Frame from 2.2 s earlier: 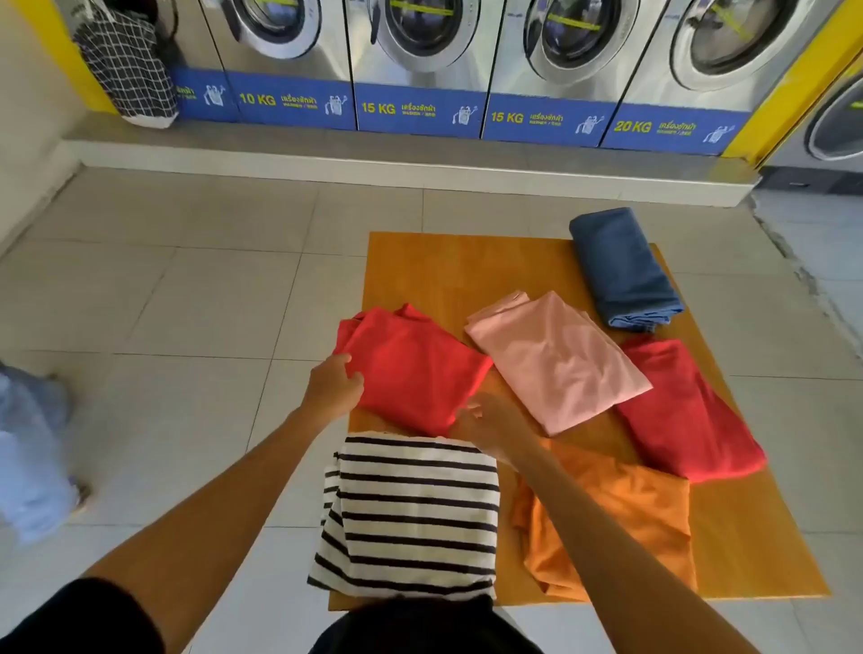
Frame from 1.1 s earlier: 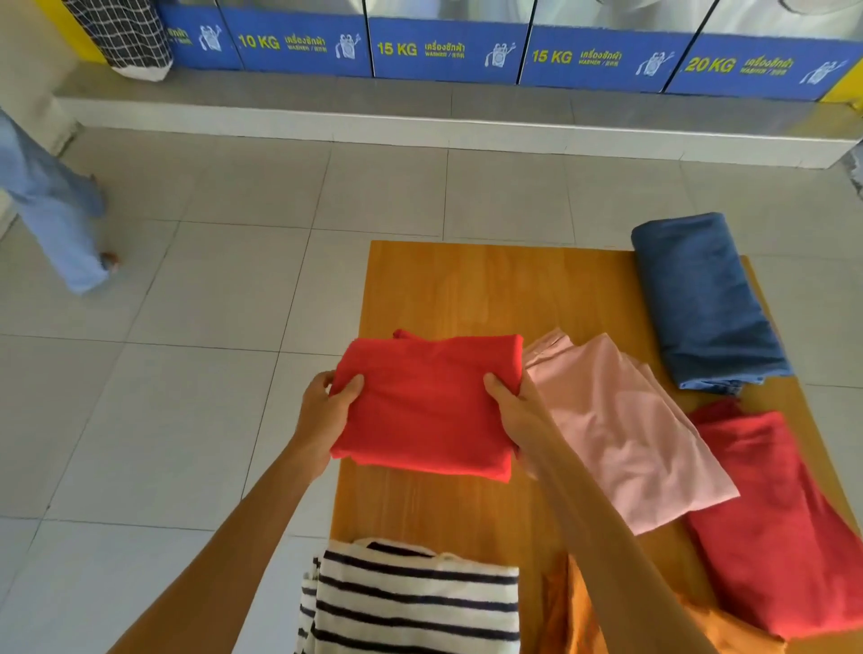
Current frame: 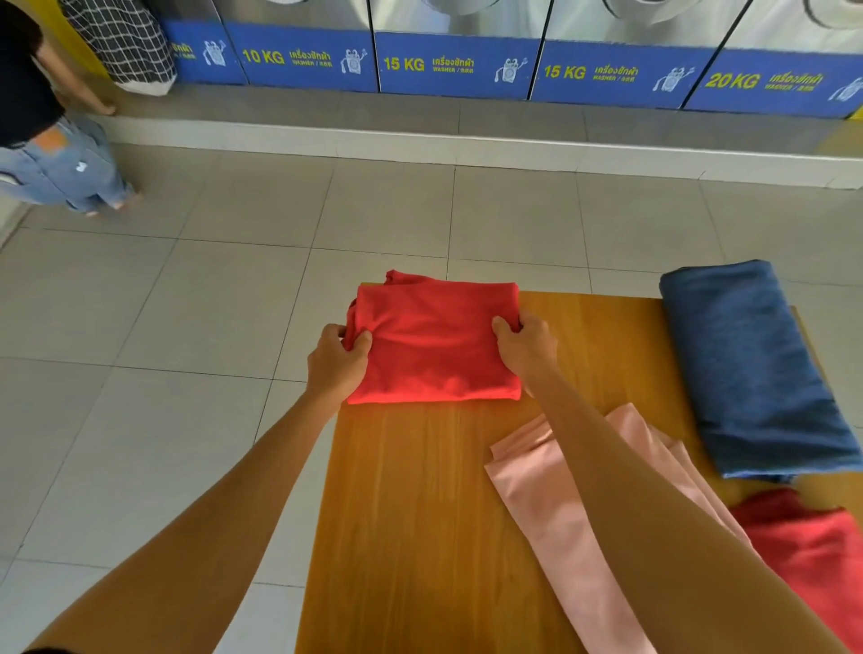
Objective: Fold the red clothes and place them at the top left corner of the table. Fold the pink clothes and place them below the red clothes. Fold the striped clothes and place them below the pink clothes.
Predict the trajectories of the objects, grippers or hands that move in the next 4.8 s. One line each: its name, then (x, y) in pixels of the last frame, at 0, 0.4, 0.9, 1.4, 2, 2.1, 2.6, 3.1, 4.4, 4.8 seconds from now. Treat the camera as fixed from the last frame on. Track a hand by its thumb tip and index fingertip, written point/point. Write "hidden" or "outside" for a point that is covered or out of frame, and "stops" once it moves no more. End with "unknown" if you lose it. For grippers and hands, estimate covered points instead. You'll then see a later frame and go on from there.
pink folded garment: (573, 519) (573, 519) (573, 519) (621, 504) (519, 615) (475, 615) (416, 496) (423, 487) (419, 515) (419, 515)
left hand: (368, 329)/(350, 332) (338, 493)/(334, 470) (390, 610)/(405, 595) (561, 527)/(558, 491) (424, 501)/(459, 531) (372, 509)/(414, 526) (349, 453)/(342, 449) (335, 434)/(336, 459) outside/(297, 653) outside/(299, 629)
right hand: (499, 316)/(503, 326) (536, 461)/(529, 454) outside/(687, 648) (655, 559)/(645, 582) outside/(571, 653) outside/(529, 625) (480, 492)/(487, 459) (503, 474)/(515, 472) outside/(497, 649) outside/(504, 637)

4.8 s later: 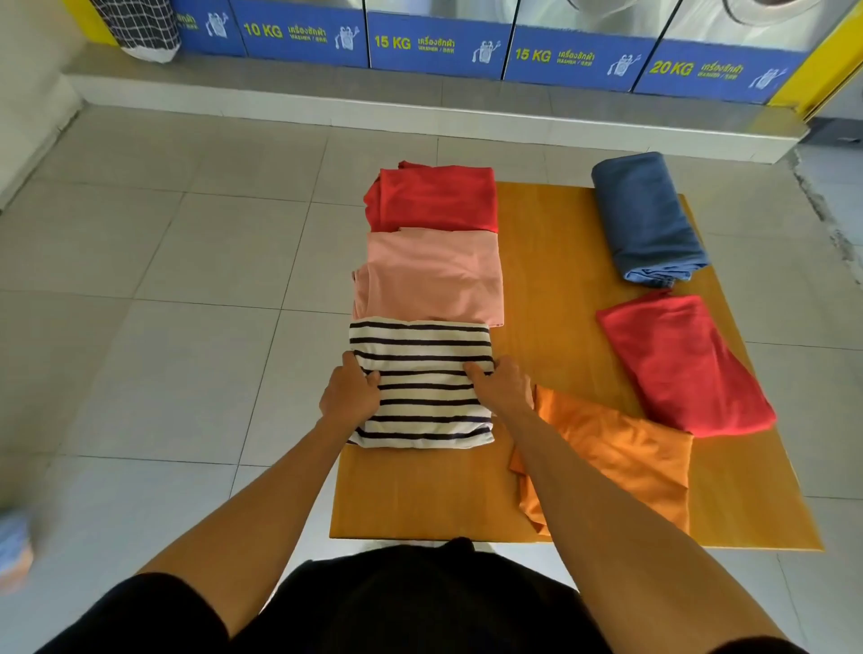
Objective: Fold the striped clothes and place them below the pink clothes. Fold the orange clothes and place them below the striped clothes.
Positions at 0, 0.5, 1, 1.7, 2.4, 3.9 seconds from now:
black and white striped garment: (421, 383) (422, 378) (418, 370) (411, 360) stops
orange folded garment: (610, 461) (610, 461) (610, 461) (598, 475) (446, 475) (417, 482)
left hand: (376, 368)/(354, 358) (372, 360)/(352, 351) (374, 358)/(345, 340) (555, 437)/(530, 423) (404, 455)/(382, 441) (427, 462)/(422, 425)
right hand: (466, 360)/(485, 366) (466, 359)/(484, 360) (477, 358)/(479, 376) (662, 488)/(693, 497) (497, 440)/(493, 446) (484, 456)/(488, 455)

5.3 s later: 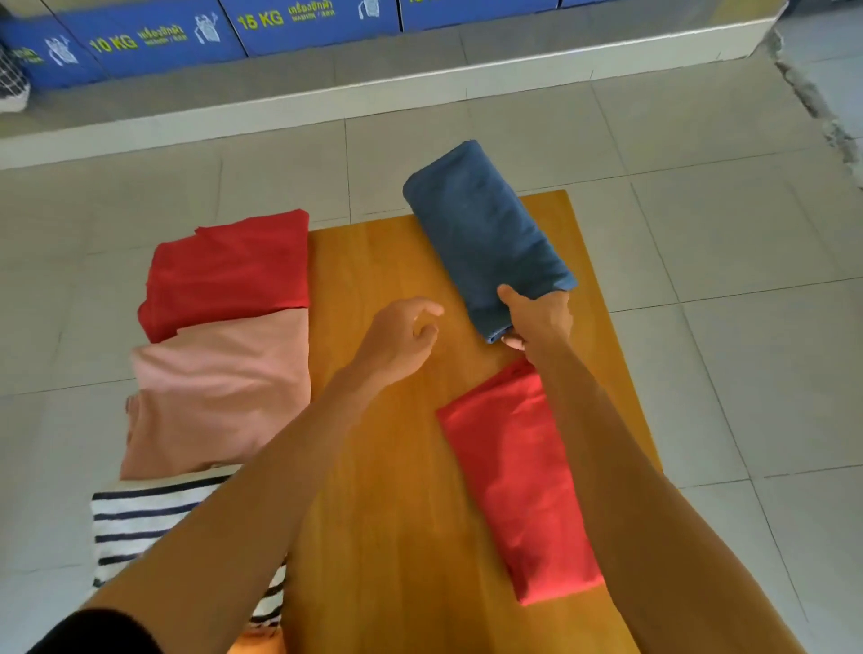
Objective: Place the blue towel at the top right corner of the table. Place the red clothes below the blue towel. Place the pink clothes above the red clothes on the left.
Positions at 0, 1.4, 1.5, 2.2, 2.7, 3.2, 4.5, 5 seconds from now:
pink folded garment: (218, 388) (218, 388) (218, 388) (218, 388) (218, 388) (218, 388) (231, 395) (145, 312)
blue folded towel: (485, 239) (392, 233) stops
red folded garment: (523, 479) (523, 479) (523, 479) (470, 486) (405, 348) (397, 350) (296, 356) (296, 356)
left hand: (432, 322)/(440, 306) (359, 321)/(355, 298) (433, 352)/(426, 339) (389, 448)/(392, 474) (332, 341)/(320, 360) (317, 348)/(317, 377) (192, 364)/(179, 388) (69, 276)/(96, 291)
right hand: (496, 289)/(529, 298) (559, 323)/(551, 320) (612, 397)/(603, 392) (530, 482)/(541, 489) (465, 322)/(485, 317) (464, 330)/(497, 308) (268, 352)/(291, 363) (191, 259)/(209, 258)

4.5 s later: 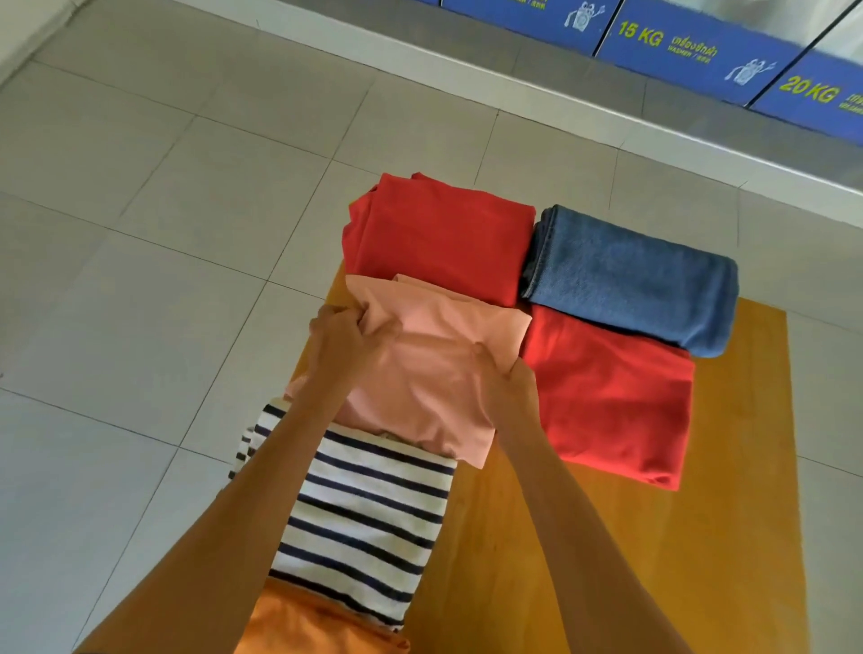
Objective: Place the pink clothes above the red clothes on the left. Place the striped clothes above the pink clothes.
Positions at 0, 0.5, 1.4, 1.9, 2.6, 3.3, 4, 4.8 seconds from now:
pink folded garment: (421, 367) (436, 268) (442, 241) (442, 227) (444, 239) (415, 295) stops
black and white striped garment: (357, 519) (357, 519) (357, 519) (357, 519) (357, 519) (344, 510) (432, 310) (449, 228)
left hand: (399, 318)/(372, 334) (385, 192)/(383, 214) (393, 188)/(382, 207) (384, 174)/(374, 193) (395, 189)/(362, 167) (289, 434)/(251, 436) (383, 216)/(368, 226) (405, 174)/(382, 158)
right hand: (477, 343)/(478, 358) (504, 232)/(506, 235) (519, 221)/(517, 245) (526, 192)/(525, 211) (519, 256)/(518, 265) (387, 508)/(405, 486) (509, 287)/(512, 271) (516, 222)/(527, 221)

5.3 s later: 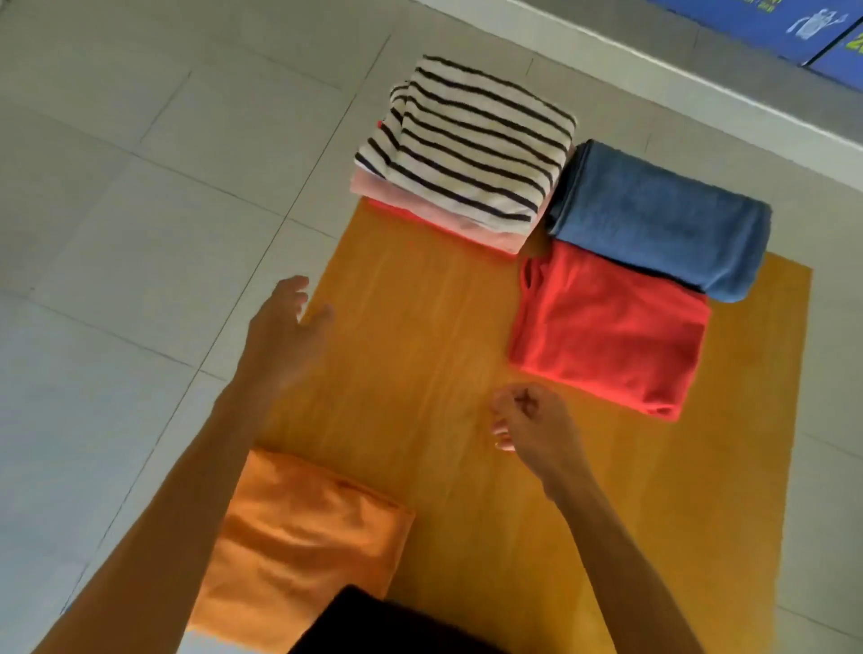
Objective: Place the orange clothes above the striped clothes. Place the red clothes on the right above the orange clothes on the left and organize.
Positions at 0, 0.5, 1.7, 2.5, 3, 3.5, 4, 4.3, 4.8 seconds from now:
orange folded garment: (299, 546) (294, 628) (376, 568) (391, 273) (479, 118) (478, 138) (483, 121) stops
red folded garment: (611, 328) (611, 328) (611, 328) (611, 328) (611, 328) (611, 328) (611, 328) (597, 335) (542, 365)
left hand: (332, 302)/(309, 275) (241, 500)/(203, 494) (331, 464)/(314, 433) (333, 170)/(327, 175) (451, 46)/(422, 65) (428, 81)/(405, 87) (455, 109)/(441, 77) (526, 258)/(527, 256) (516, 291)/(496, 306)
right hand: (499, 397)/(495, 405) (387, 564)/(419, 588) (456, 482)/(459, 476) (514, 233)/(499, 267) (555, 105)/(562, 126) (561, 129)/(558, 142) (623, 213)/(643, 208) (661, 321)/(695, 356) (618, 359)/(597, 384)

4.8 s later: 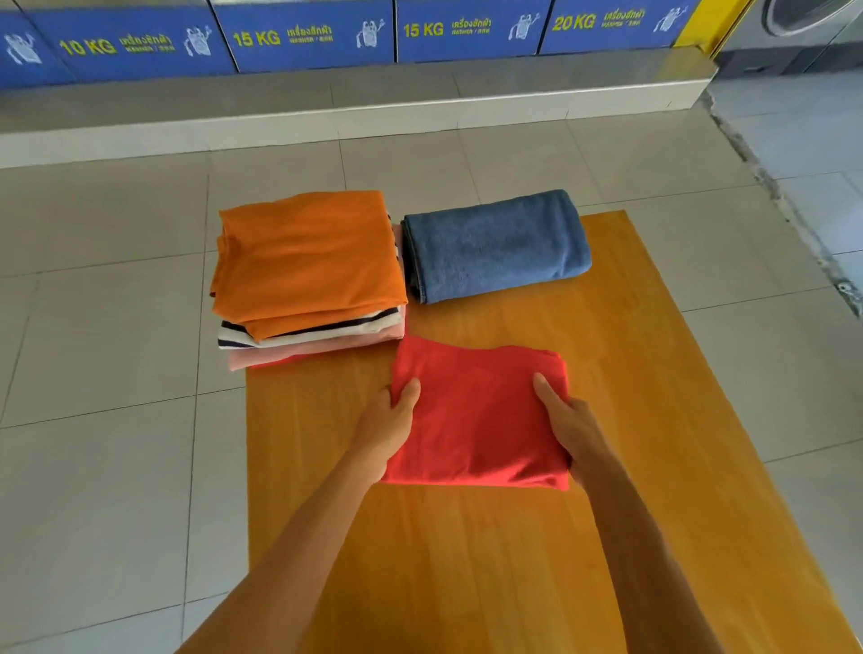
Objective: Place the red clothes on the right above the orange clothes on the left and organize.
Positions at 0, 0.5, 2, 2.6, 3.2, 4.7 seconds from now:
red folded garment: (479, 414) (373, 267) (310, 251) (308, 260) stops
left hand: (417, 372)/(413, 389) (247, 224)/(281, 240) (210, 201)/(208, 211) (290, 219)/(270, 196) (329, 211)/(301, 184) (195, 228)/(200, 271)
right hand: (530, 375)/(530, 401) (466, 208)/(442, 226) (392, 199)/(371, 183) (312, 237)/(309, 195) (363, 245)/(394, 266) (264, 232)/(270, 201)

